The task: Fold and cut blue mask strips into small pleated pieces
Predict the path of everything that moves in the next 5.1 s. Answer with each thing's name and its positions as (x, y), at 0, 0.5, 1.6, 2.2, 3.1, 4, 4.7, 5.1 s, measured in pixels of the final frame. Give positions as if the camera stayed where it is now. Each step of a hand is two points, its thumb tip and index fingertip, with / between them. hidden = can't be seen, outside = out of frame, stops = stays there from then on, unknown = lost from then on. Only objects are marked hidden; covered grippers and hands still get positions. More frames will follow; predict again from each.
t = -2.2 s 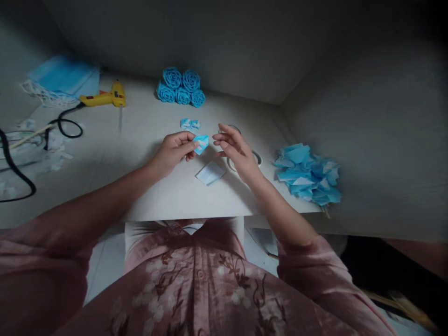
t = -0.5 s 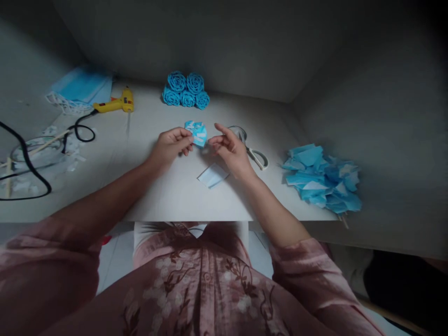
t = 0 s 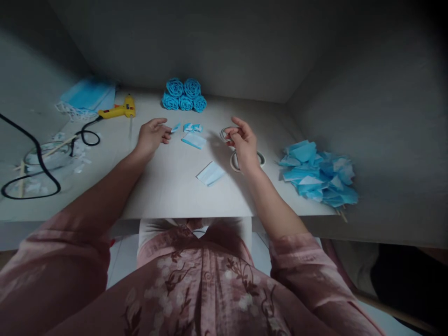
blue and white mask strip: (194, 140) (194, 140) (197, 143) (198, 148) (198, 145) (204, 146) (198, 140) (201, 143)
left hand: (167, 127)/(168, 122) (166, 129)/(171, 123) (201, 149)/(195, 153) (202, 154)/(195, 159) (195, 141)/(190, 140) (198, 145)/(193, 148) (197, 131)/(199, 148) (198, 142)/(194, 147)
right hand: (227, 127)/(228, 118) (213, 138)/(206, 125) (202, 133)/(204, 135) (199, 141)/(203, 143) (202, 137)/(202, 135) (206, 132)/(211, 140) (203, 139)/(202, 145) (204, 136)/(200, 129)

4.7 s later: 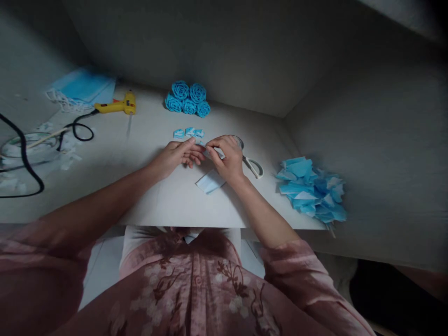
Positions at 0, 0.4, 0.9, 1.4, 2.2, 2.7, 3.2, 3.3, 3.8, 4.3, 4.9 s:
blue and white mask strip: (201, 147) (203, 150) (207, 154) (206, 153) (202, 156) (202, 157) (201, 156) (200, 158) (201, 158) (204, 146) (199, 147)
left hand: (202, 138)/(201, 154) (200, 148)/(195, 153) (203, 144)/(198, 155) (202, 154)/(194, 154) (203, 152)/(196, 152) (203, 153)/(193, 154) (199, 146)/(197, 151) (200, 149)/(196, 152) (197, 150)/(192, 151) (191, 136)/(190, 130) (196, 147)/(194, 146)
right hand: (206, 146)/(204, 151) (207, 143)/(203, 135) (203, 148)/(202, 134) (207, 144)/(205, 130) (204, 144)/(202, 138) (206, 140)/(204, 135) (202, 145)/(202, 135) (200, 147)/(201, 136) (207, 139)/(200, 136) (205, 141)/(210, 152) (205, 137)/(208, 150)

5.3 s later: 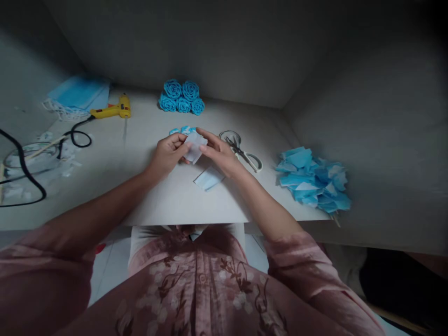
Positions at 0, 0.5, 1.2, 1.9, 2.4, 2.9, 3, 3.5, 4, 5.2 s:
blue and white mask strip: (195, 147) (193, 150) (193, 152) (191, 145) (191, 150) (193, 149) (193, 150) (194, 144) (193, 138) (191, 142)
left hand: (197, 145)/(189, 145) (190, 143)/(185, 145) (192, 142)/(186, 146) (193, 152)/(195, 130) (195, 156)/(199, 135) (196, 158)/(197, 132) (196, 158)/(197, 132) (192, 150)/(188, 120) (199, 144)/(193, 151) (194, 144)/(189, 147)
right hand: (197, 144)/(192, 132) (196, 148)/(194, 135) (196, 147)/(195, 134) (203, 140)/(199, 127) (198, 150)/(202, 148) (198, 145)/(197, 137) (201, 141)/(198, 131) (196, 154)/(194, 131) (197, 148)/(195, 125) (195, 156)/(190, 149)

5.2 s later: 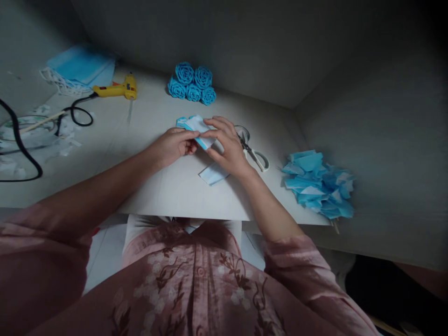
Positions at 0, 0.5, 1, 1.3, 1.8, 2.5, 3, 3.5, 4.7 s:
blue and white mask strip: (201, 133) (202, 128) (201, 129) (200, 128) (200, 129) (204, 133) (204, 130) (206, 134) (206, 148)
left hand: (203, 135)/(198, 137) (204, 136)/(197, 144) (204, 139)/(200, 148) (201, 130)/(199, 135) (205, 136)/(199, 141) (208, 139)/(203, 148) (206, 141)/(201, 141) (203, 140)/(197, 141) (206, 141)/(199, 152)
right hand: (203, 148)/(198, 140) (203, 140)/(204, 143) (208, 135)/(209, 138) (207, 140)/(206, 130) (200, 146)/(200, 147) (207, 137)/(207, 124) (206, 138)/(207, 119) (204, 141)/(205, 121) (206, 138)/(209, 137)

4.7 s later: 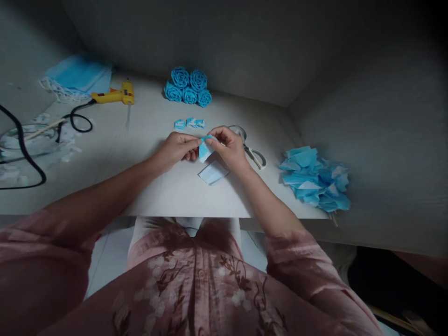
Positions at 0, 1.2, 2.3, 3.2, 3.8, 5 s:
blue and white mask strip: (204, 148) (202, 144) (206, 140) (205, 143) (206, 142) (202, 133)
left hand: (204, 141)/(198, 153) (202, 136)/(197, 143) (201, 135)/(198, 145) (202, 137)/(197, 146) (203, 124)/(199, 141) (203, 133)/(195, 139)
right hand: (204, 138)/(206, 137) (202, 141)/(200, 128) (204, 143)/(200, 121) (205, 138)/(202, 124) (205, 139)/(201, 122) (201, 142)/(199, 142)

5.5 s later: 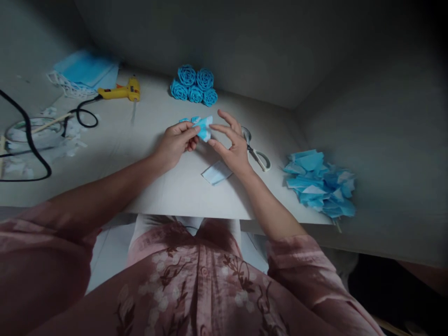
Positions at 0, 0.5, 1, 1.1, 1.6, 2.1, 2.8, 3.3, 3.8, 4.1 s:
blue and white mask strip: (204, 129) (210, 138) (212, 138) (210, 137) (208, 141) (206, 134) stops
left hand: (205, 128)/(197, 134) (209, 138)/(202, 142) (205, 133)/(199, 138) (204, 133)/(198, 138) (208, 140)/(201, 143) (207, 133)/(197, 138) (209, 137)/(201, 140) stops
right hand: (209, 140)/(206, 128) (209, 138)/(208, 119) (211, 136)/(213, 114) (212, 136)/(212, 114) (211, 137)/(210, 116) (205, 144)/(204, 142) (209, 138)/(211, 129) (208, 139)/(209, 118) (208, 139)/(207, 120) (208, 141)/(204, 121)

